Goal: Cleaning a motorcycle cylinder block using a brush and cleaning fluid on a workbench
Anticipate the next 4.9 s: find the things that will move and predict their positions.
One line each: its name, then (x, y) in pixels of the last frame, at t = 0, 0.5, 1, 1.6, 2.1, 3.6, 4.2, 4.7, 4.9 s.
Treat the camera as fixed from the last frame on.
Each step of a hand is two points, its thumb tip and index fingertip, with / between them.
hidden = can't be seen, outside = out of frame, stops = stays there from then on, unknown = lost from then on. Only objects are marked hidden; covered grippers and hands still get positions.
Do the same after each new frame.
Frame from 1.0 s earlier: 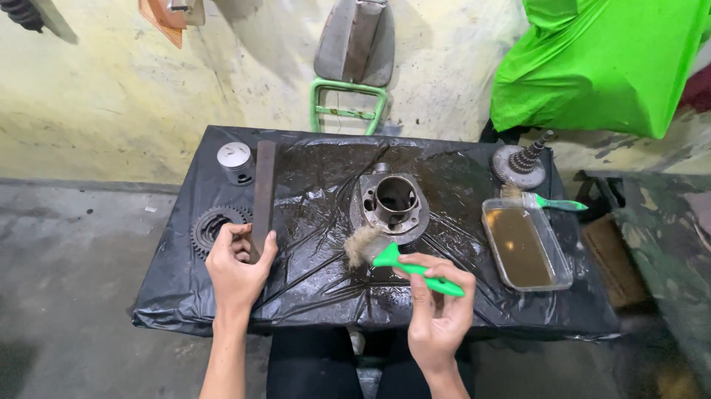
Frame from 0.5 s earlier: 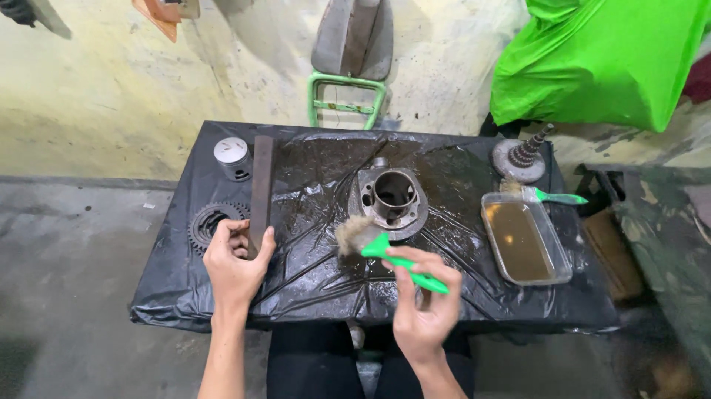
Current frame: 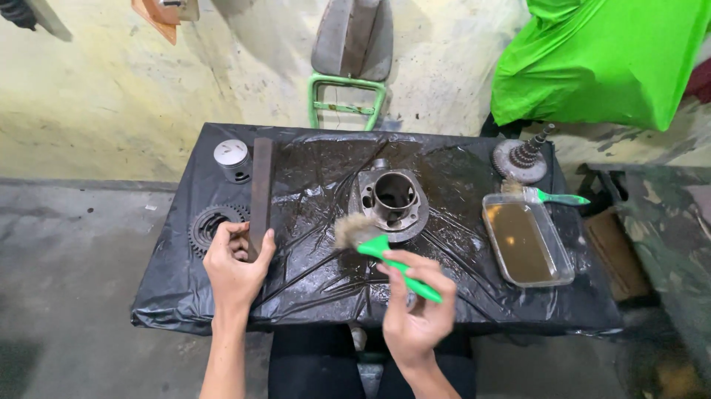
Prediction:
green-handled paintbrush: (383, 252) (385, 252) (473, 231) (475, 177) (412, 261) (443, 278) (419, 276) (488, 259) (490, 252)
right hand: (396, 271)/(409, 275) (399, 268)/(410, 268) (511, 218)/(529, 221) (503, 169)/(519, 171) (432, 268)/(446, 266) (462, 296)/(479, 305) (438, 294)/(453, 303) (524, 289)/(538, 285) (519, 286)/(530, 273)

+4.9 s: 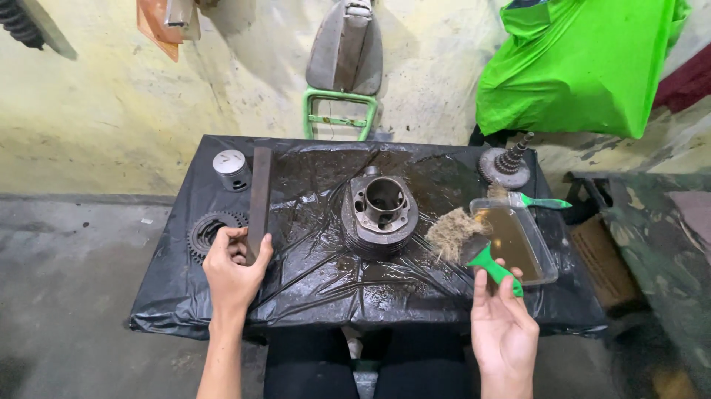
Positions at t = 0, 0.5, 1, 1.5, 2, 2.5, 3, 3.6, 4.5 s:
green-handled paintbrush: (478, 254) (437, 257) (400, 248) (407, 251) (448, 257) (497, 246) (512, 248) (433, 263) (398, 255)
right hand: (506, 285)/(516, 272) (467, 281)/(479, 268) (430, 246)/(442, 250) (429, 263)/(445, 255) (475, 269)/(489, 264) (519, 274)/(520, 268) (515, 278)/(501, 254) (467, 275)/(475, 272) (417, 263)/(427, 267)

